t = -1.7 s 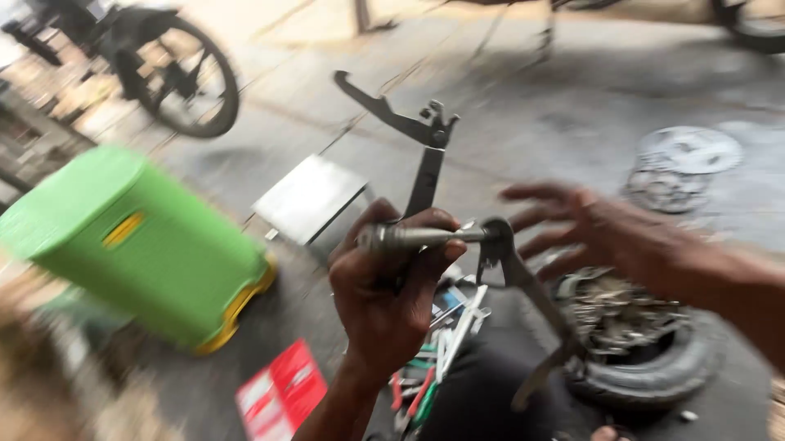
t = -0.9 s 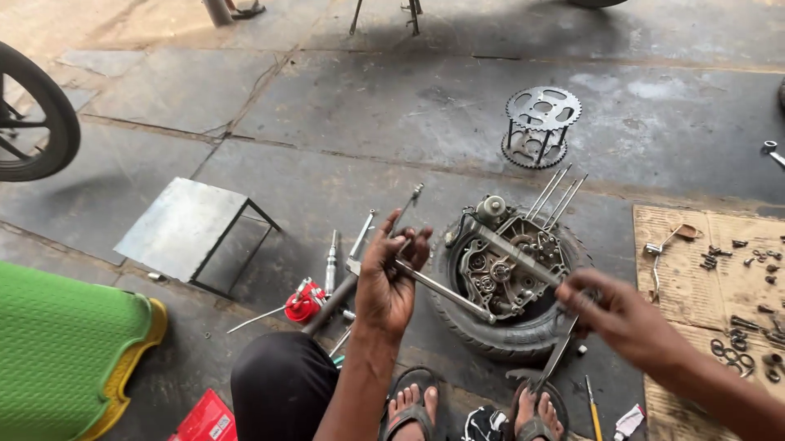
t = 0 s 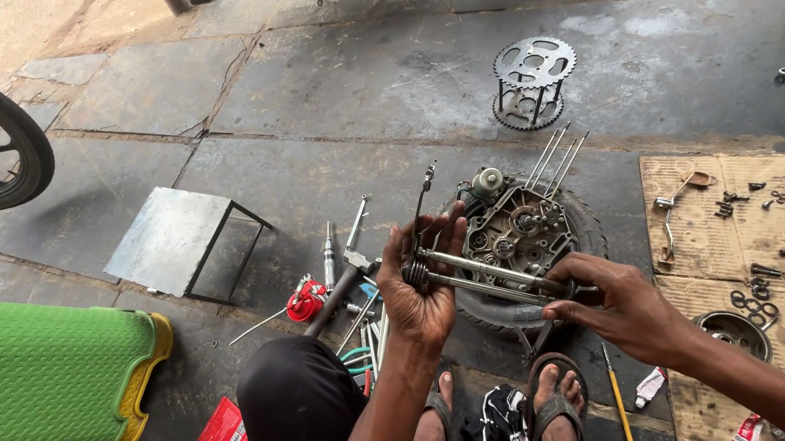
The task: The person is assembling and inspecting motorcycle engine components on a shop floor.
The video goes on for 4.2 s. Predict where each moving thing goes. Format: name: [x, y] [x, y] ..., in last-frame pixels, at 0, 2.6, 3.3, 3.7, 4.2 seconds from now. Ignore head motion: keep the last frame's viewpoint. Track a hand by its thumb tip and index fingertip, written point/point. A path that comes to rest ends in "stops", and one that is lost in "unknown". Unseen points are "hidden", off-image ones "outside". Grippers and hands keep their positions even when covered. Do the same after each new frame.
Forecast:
gear shift shaft with lever arm and coil spring: [439, 277] [233, 281] [636, 252] [621, 246] [566, 249]
left hand: [396, 227]/[418, 223] [249, 272]/[253, 256] [657, 274]/[648, 261] [637, 274]/[624, 255] [514, 246]/[508, 217]
right hand: [545, 313]/[541, 289] [478, 296]/[498, 275] [659, 310]/[657, 253] [636, 301]/[641, 260] [582, 296]/[585, 259]

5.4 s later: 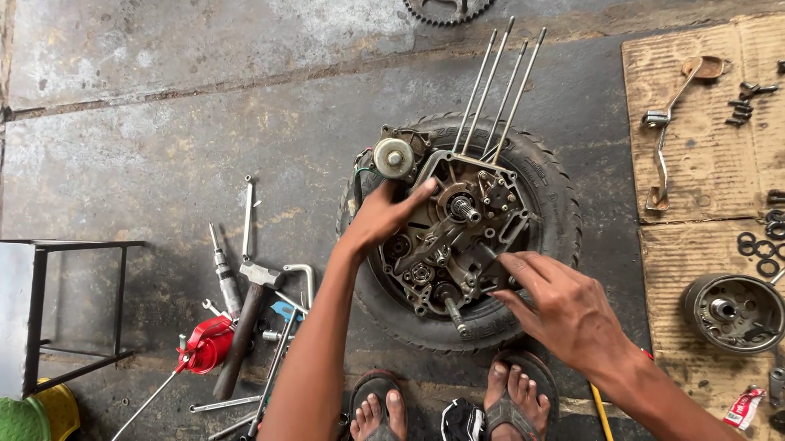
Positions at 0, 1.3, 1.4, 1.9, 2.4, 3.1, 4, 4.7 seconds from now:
gear shift shaft with lever arm and coil spring: [483, 261] [500, 251] [502, 250] [512, 275] stops
engine crankcase with starter motor and long studs: [449, 224] [451, 241] [447, 242] [447, 241] [457, 240] [444, 242] [441, 246] [440, 255]
left hand: [429, 183]/[401, 175] [448, 215]/[419, 219] [442, 217]/[422, 211] [440, 230]/[423, 207] [444, 251]/[430, 234] [416, 261]/[411, 258] [418, 257]/[402, 243] [492, 69]/[472, 84]
right hand: [498, 297]/[504, 256] [528, 297]/[524, 254] [522, 296]/[524, 251] [528, 156]/[541, 133] [511, 83]/[496, 105] [468, 73]/[465, 101] [524, 164]/[535, 141] [538, 155]/[543, 168]

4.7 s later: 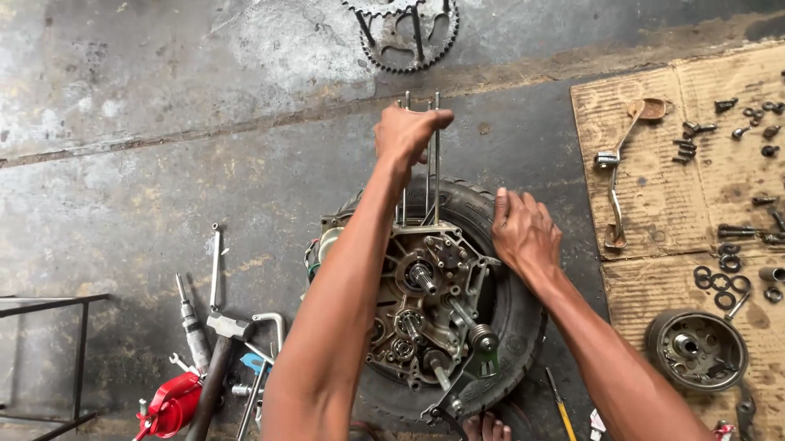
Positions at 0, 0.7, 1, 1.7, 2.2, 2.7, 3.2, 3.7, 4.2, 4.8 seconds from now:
gear shift shaft with lever arm and coil spring: [478, 337] [478, 337] [478, 337] [478, 337] [464, 344] [457, 347] [456, 338] [468, 360] stops
engine crankcase with starter motor and long studs: [411, 296] [391, 311] [390, 310] [396, 306] [401, 301] [400, 304] [415, 305] [409, 315] [394, 325] [399, 322]
left hand: [447, 114]/[431, 126] [406, 146]/[375, 147] [398, 157]/[366, 154] [413, 172]/[346, 141] [408, 190]/[342, 132] [407, 192]/[346, 135] [418, 209]/[365, 150] [358, 410]/[338, 364] [387, 345]/[343, 296] [392, 343]/[358, 309]
right hand: [499, 192]/[507, 202] [494, 198]/[503, 203] [492, 199]/[498, 205] [504, 319]/[491, 307] [464, 356]/[462, 329] [480, 362]/[465, 319] [480, 294]/[453, 306] [482, 226]/[509, 197] [352, 179]/[379, 170] [355, 194]/[385, 184]

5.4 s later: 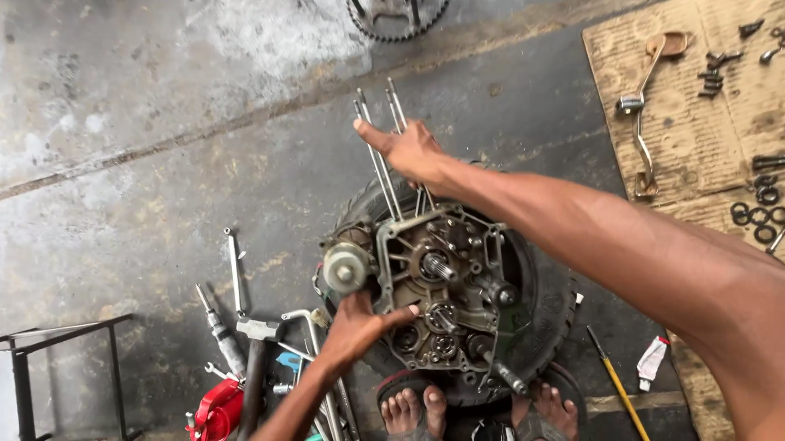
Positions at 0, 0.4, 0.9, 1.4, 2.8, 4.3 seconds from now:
gear shift shaft with lever arm and coil spring: [502, 296] [502, 296] [502, 296] [502, 296] [502, 296] [409, 290]
engine crankcase with starter motor and long studs: [423, 288] [425, 295] [426, 320] [359, 287] [378, 264] [352, 264]
left hand: [415, 312]/[378, 287] [412, 328]/[371, 274] [424, 382]/[384, 353] [365, 349]/[335, 319] [385, 297]/[326, 268] [347, 281]/[281, 237]
right hand: [356, 124]/[395, 145] [367, 115]/[395, 152] [353, 135]/[398, 138] [359, 84]/[361, 122] [473, 260]/[466, 238] [423, 316]/[410, 265]

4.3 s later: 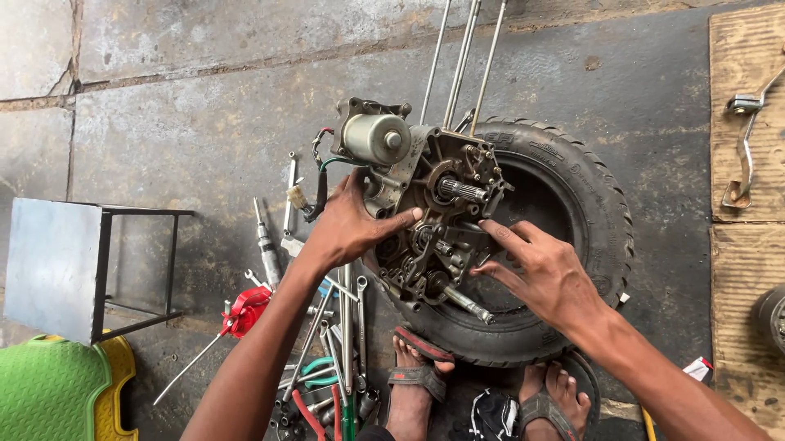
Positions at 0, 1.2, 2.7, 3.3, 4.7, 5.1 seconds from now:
gear shift shaft with lever arm and coil spring: [481, 239] [466, 233] [519, 273] [519, 273] [507, 285] [519, 289]
engine crankcase with starter motor and long studs: [423, 206] [419, 209] [466, 230] [465, 236] [461, 239] [461, 242]
left hand: [416, 219]/[359, 166] [410, 219]/[362, 166] [466, 284]/[424, 215] [455, 292]/[413, 212] [456, 295]/[407, 216] [458, 298]/[409, 219]
right hand: [482, 273]/[482, 221] [498, 244]/[492, 213] [570, 39]/[528, 70] [576, 214]/[577, 210] [508, 314]/[525, 264] [546, 310]/[546, 266]

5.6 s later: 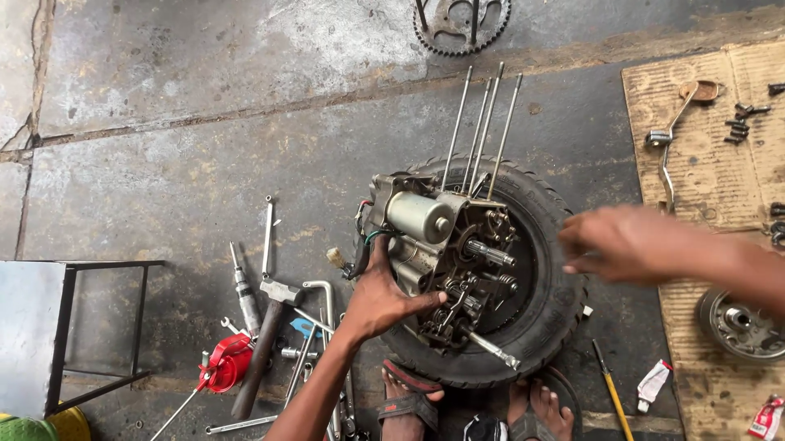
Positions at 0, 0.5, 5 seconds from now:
engine crankcase with starter motor and long studs: [439, 255] [436, 251] [270, 362]
stand made of two sprockets: [461, 18] [461, 18] [517, 74]
left hand: [442, 300]/[385, 233] [446, 298]/[387, 229] [457, 295]/[431, 277]
right hand: [568, 276]/[589, 262] [569, 244]/[588, 222] [513, 139]/[551, 93]

